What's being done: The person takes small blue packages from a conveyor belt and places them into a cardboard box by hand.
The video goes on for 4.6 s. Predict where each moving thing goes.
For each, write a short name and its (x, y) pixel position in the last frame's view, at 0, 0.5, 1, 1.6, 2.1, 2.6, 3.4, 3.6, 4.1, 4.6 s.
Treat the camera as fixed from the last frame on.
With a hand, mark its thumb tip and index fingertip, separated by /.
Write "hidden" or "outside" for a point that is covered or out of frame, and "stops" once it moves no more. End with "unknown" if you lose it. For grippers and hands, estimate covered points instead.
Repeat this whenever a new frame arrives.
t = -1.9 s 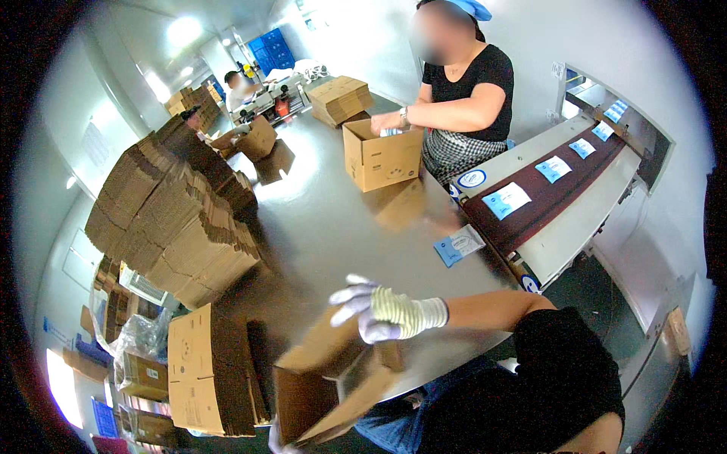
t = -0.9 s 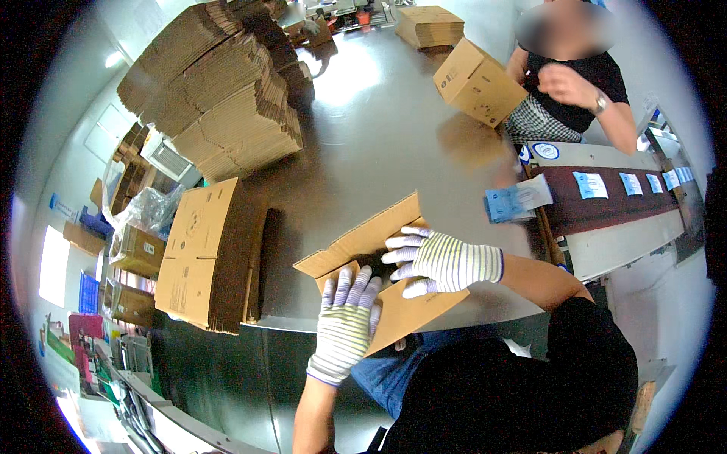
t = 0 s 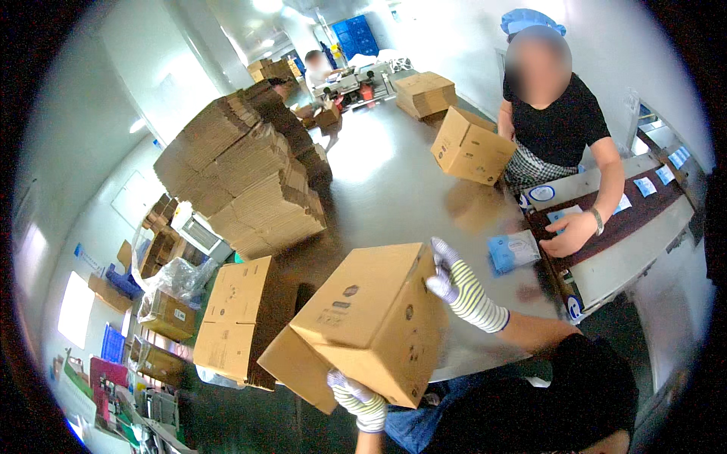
brown cardboard box: (366, 320) (398, 343) (404, 354) (424, 306) (417, 281) (404, 273) (364, 292) (362, 297) (309, 338) (323, 333)
left hand: (344, 379)/(346, 368) (403, 387)/(402, 372) (346, 408)/(327, 401) (422, 352)/(413, 360) (418, 330)/(412, 337) (406, 323)/(399, 325) (371, 345)/(366, 345) (370, 350)/(364, 350) (326, 389)/(319, 388) (340, 385)/(335, 382)
right hand: (428, 284)/(435, 243) (395, 349)/(408, 318) (418, 386)/(426, 358) (450, 288)/(443, 283) (442, 246)/(432, 250) (425, 238)/(417, 243) (379, 256)/(372, 263) (374, 262)/(371, 268) (312, 302)/(311, 307) (327, 296)/(326, 301)

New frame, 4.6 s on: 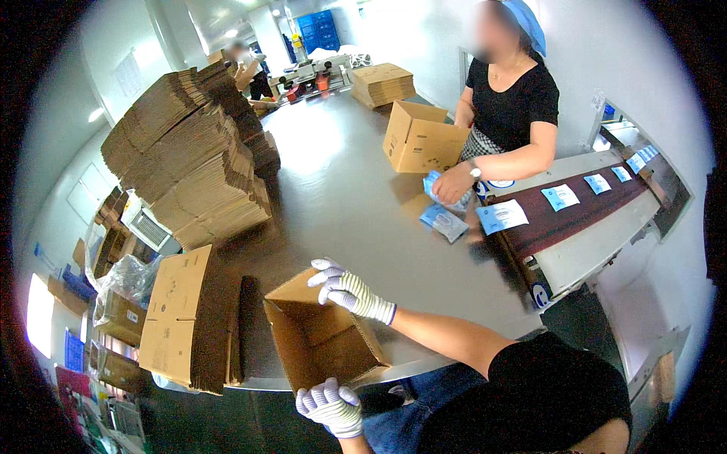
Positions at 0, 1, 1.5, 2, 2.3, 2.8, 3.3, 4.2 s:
brown cardboard box: (323, 334) (284, 318) (276, 312) (273, 308) (271, 308) (274, 303) (276, 309) (282, 325)
bunch of blue packages: hidden (437, 200) (437, 200) (437, 200) (437, 200) (433, 196) (367, 271) (321, 346)
left hand: (340, 385)/(335, 383) (310, 379)/(302, 375) (318, 362)/(296, 367) (324, 353)/(304, 368) (322, 354)/(302, 367) (323, 357)/(306, 362) (334, 362)/(317, 364) (357, 374)/(345, 375)
right hand: (326, 297)/(325, 302) (281, 280)/(282, 286) (273, 266)/(267, 261) (396, 201)/(394, 191) (434, 164)/(430, 156) (436, 196)/(440, 187) (400, 295)/(378, 266) (385, 244)/(366, 220)

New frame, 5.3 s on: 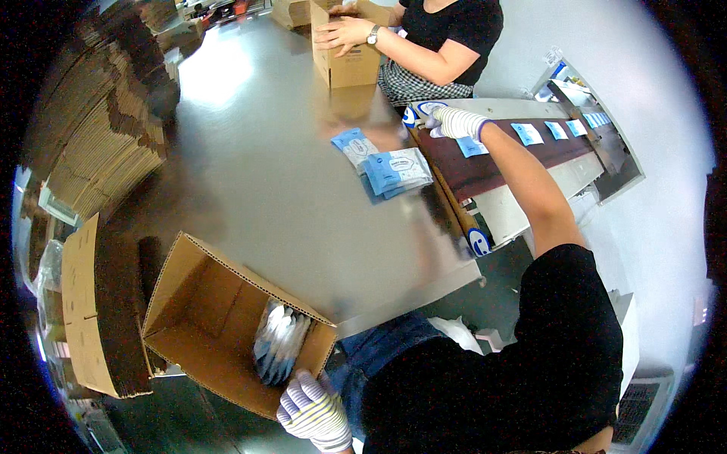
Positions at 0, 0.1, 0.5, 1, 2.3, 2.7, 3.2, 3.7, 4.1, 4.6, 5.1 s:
brown cardboard box: (236, 323) (239, 319) (237, 318) (241, 314) (236, 320) (234, 321) (230, 321) (227, 314) (226, 304) (233, 305) (235, 297)
bunch of blue packages: (398, 171) (398, 171) (407, 166) (375, 266) (239, 315) (239, 315) (239, 315) (239, 315) (239, 315) (250, 312) (244, 311)
bunch of blue packages: hidden hidden hidden hidden (404, 172) (404, 172) (401, 187) (343, 151) (307, 226) (256, 208) (210, 299)
left hand: (313, 374)/(300, 373) (317, 373)/(305, 371) (313, 372)/(301, 369) (319, 370)/(308, 367) (311, 370)/(301, 369) (310, 371)/(295, 368) (304, 372)/(290, 370) (297, 363)/(280, 361) (217, 310)/(210, 300) (236, 286)/(229, 270) (268, 335)/(251, 324)
right hand: (429, 134)/(425, 129) (434, 136)/(429, 129) (414, 152)/(405, 148) (404, 274)/(381, 240) (433, 134)/(429, 118) (443, 132)/(439, 120) (411, 182)/(400, 170) (337, 145)/(341, 146) (314, 236)/(317, 208) (281, 231)/(253, 184) (215, 304)/(193, 285)

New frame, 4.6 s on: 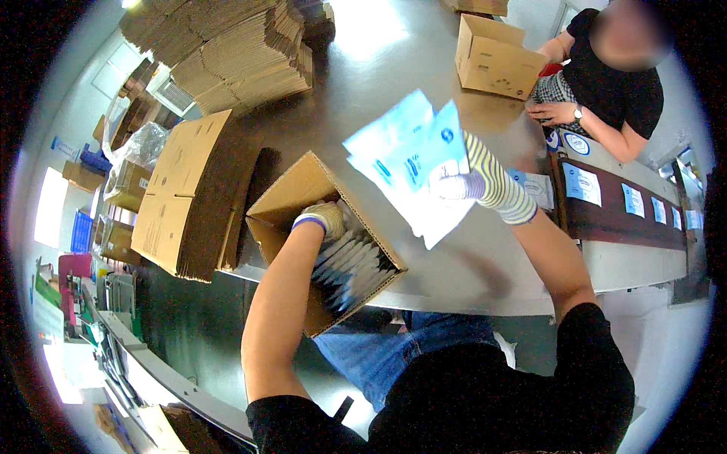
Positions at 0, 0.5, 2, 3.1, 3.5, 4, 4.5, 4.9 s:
brown cardboard box: (324, 242) (335, 236) outside outside outside hidden hidden hidden
brown cardboard box: (176, 191) (176, 191) (175, 201) (373, 268) (397, 246) (353, 241) (375, 215) (365, 239)
bunch of blue packages: (411, 167) (314, 229) hidden hidden hidden hidden hidden hidden
left hand: (339, 227)/(336, 210) (360, 281)/(347, 265) (214, 278)/(201, 264) (343, 347)/(364, 307) (356, 268)/(343, 232) (369, 265)/(359, 234) (374, 285)/(374, 266) (347, 294)/(339, 284)
right hand: (435, 197)/(414, 145) (323, 235)/(307, 211) (383, 250)/(380, 225) (394, 295)/(390, 274) (440, 328)/(402, 253) (445, 265)/(420, 215) (409, 222)/(434, 165) (374, 285)/(401, 250)

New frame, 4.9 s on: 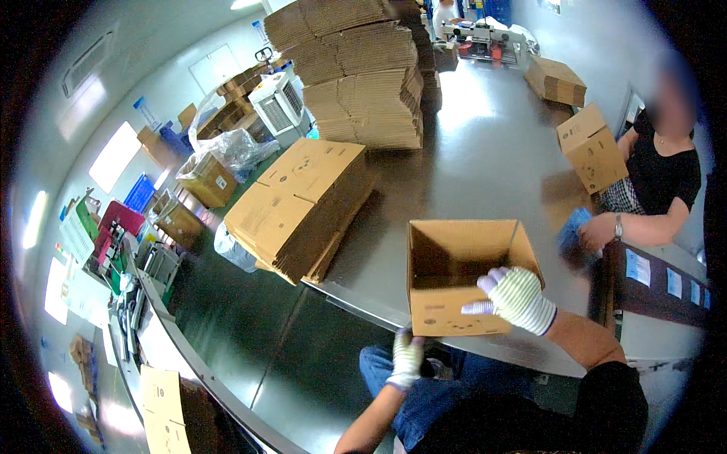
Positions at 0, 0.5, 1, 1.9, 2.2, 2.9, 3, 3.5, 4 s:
left hand: (422, 331)/(416, 321) (433, 313)/(429, 293) (434, 326)/(432, 322) (432, 329)/(429, 323) (430, 330)/(428, 324) (433, 328)/(430, 324) (433, 329)/(430, 324) (433, 328)/(429, 325) (425, 331)/(426, 325)
right hand: (468, 313)/(493, 290) (489, 262)/(497, 259) (482, 238)/(474, 226) stops

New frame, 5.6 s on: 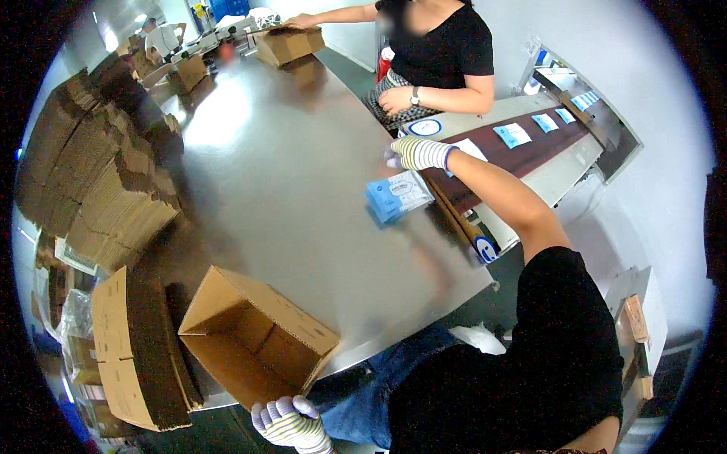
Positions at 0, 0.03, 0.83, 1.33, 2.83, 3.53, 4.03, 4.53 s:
brown cardboard box: (256, 338) (257, 337) (252, 342) (250, 347) (258, 331) (251, 330) (253, 324) (270, 325)
bunch of blue packages: (399, 196) (399, 196) (381, 257) (292, 335) (298, 348) stops
bunch of blue packages: hidden hidden hidden (401, 212) (401, 212) (395, 196) (377, 308) (233, 366)
left hand: (291, 393)/(290, 402) (291, 393)/(290, 402) (291, 397)/(290, 406) (335, 392)/(321, 401) (324, 374)/(318, 387) (320, 375)/(312, 386) (329, 380)/(315, 382) (347, 388)/(337, 384)
right hand: (388, 166)/(390, 160) (391, 164)/(393, 158) (404, 267)/(393, 249) (327, 378)/(276, 354) (376, 212)/(371, 197) (400, 179)/(397, 173) (408, 303)/(392, 273) (267, 341)/(244, 326)

